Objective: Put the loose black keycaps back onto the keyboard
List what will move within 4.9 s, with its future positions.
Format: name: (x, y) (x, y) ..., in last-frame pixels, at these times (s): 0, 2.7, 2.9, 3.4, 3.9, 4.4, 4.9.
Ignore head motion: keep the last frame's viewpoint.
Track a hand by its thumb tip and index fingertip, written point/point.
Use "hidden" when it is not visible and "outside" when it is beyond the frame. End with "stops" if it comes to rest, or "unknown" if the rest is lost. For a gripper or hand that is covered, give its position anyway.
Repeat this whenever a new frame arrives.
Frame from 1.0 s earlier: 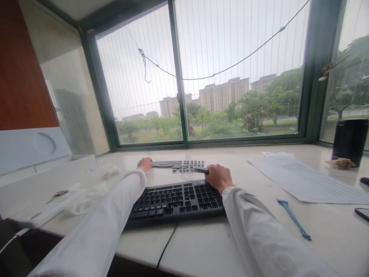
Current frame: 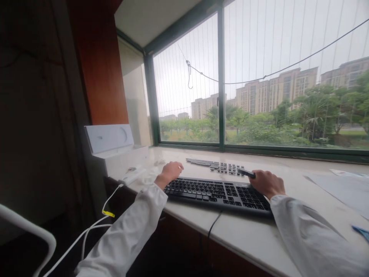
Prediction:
dark handheld prying tool: (247, 173) hidden (173, 163) (162, 170) (166, 170) (184, 162) (208, 160)
left hand: (181, 170)/(183, 171) (164, 177)/(169, 183) (165, 178)/(168, 184) (167, 187)/(168, 187) (167, 185)/(168, 185) (167, 184)/(169, 183) (170, 187)/(173, 184)

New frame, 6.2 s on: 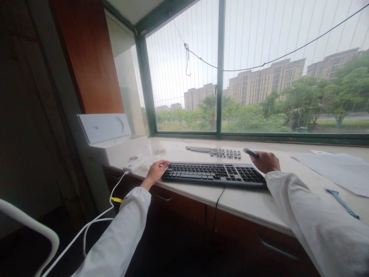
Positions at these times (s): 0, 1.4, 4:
dark handheld prying tool: (252, 154) (247, 154) (244, 154)
left hand: (170, 163)/(171, 164) (177, 172)/(177, 170) (191, 144)/(189, 146)

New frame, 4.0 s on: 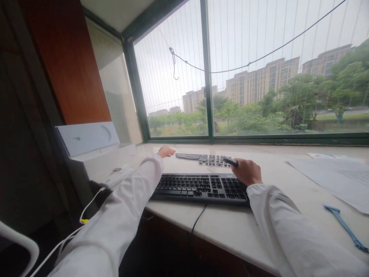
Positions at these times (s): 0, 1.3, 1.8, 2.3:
dark handheld prying tool: (231, 162) (161, 160) (164, 161) hidden
left hand: (177, 152)/(175, 154) (149, 181)/(150, 182) stops
right hand: (234, 164)/(233, 166) (153, 157)/(156, 165) (158, 161)/(159, 167) unknown

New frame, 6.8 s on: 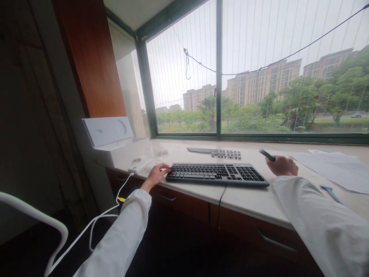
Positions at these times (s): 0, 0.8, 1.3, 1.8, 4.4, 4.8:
dark handheld prying tool: (268, 155) (268, 155) (266, 155) (264, 154) (244, 156) (244, 155)
left hand: (170, 169)/(170, 168) (171, 168)/(170, 169) (171, 168)/(170, 168) (174, 169)/(174, 167) (196, 146)/(194, 148) (213, 168)/(211, 168)

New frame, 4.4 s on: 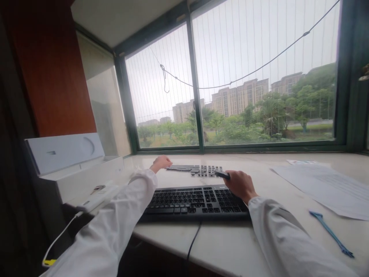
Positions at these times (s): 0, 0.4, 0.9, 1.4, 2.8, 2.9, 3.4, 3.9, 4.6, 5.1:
dark handheld prying tool: (223, 175) (223, 175) (214, 169) (197, 175) (184, 184) (184, 185) (191, 187) (194, 179) (184, 190) (184, 190)
left hand: (172, 165)/(170, 167) (185, 198)/(184, 196) (188, 210)/(188, 205) (183, 204)/(186, 203) (186, 208)/(185, 204) (186, 207)/(185, 204) (187, 209)/(185, 205) (173, 195)/(173, 192) stops
right hand: (227, 175)/(226, 180) (226, 176)/(225, 179) (207, 170)/(210, 181) (185, 175)/(193, 183) (173, 185)/(182, 196) (171, 189)/(181, 200) (175, 188)/(186, 200) (183, 179)/(194, 190) (177, 193)/(178, 188) (177, 194)/(177, 189)

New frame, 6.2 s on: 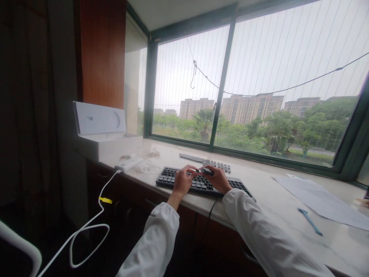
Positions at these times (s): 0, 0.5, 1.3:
dark handheld prying tool: (208, 172) (207, 172) (220, 162)
right hand: (201, 173)/(200, 170) (200, 173)/(200, 171) (222, 165)/(221, 165)

